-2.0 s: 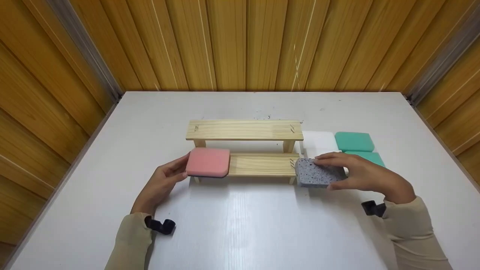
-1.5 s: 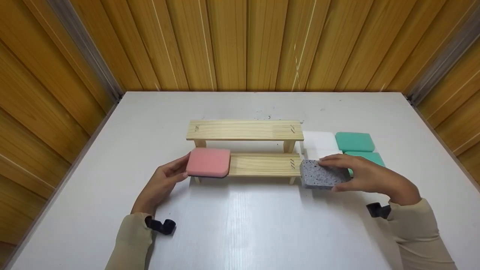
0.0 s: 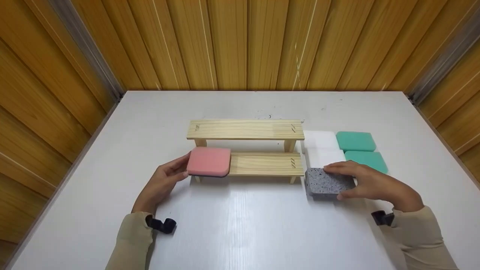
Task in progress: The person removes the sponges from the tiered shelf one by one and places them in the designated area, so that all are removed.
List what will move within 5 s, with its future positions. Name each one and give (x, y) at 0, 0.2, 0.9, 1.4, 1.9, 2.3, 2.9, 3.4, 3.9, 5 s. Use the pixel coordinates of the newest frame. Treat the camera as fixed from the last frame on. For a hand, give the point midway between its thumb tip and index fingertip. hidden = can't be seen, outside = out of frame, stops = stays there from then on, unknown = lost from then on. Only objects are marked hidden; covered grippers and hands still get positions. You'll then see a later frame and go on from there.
right hand: (335, 186) (335, 187) (337, 187) (336, 188) (338, 188) (338, 189) (338, 187) (336, 184) (331, 175) (309, 160)

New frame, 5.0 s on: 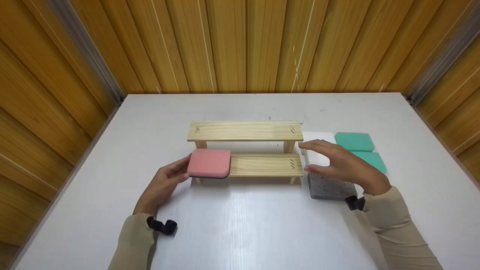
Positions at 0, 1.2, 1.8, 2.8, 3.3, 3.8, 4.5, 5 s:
right hand: (308, 161) (264, 156) (243, 158) (221, 163) (211, 164) (211, 166) (215, 169) (220, 171)

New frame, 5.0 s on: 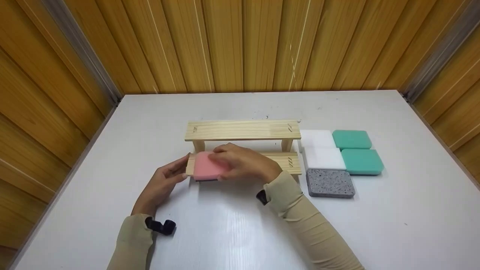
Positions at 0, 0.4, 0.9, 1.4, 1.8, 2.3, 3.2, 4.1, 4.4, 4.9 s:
pink sponge: (215, 165) (221, 166) (230, 166) (240, 164) (247, 163) (257, 162) (274, 163) (295, 162) (304, 161) (320, 161)
right hand: (219, 171) (225, 171) (234, 172) (245, 169) (253, 168) (263, 167) (280, 168) (300, 167) (309, 165) (322, 166)

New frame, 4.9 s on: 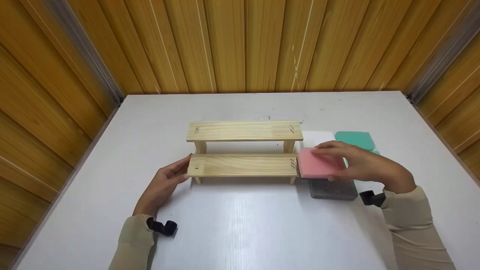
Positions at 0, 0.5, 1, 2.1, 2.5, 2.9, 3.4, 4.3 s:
pink sponge: (322, 163) (338, 166) (353, 169) (378, 178) (380, 181) (380, 182) (378, 184) (377, 186)
right hand: (324, 168) (341, 170) (356, 173) (383, 181) (386, 185) stops

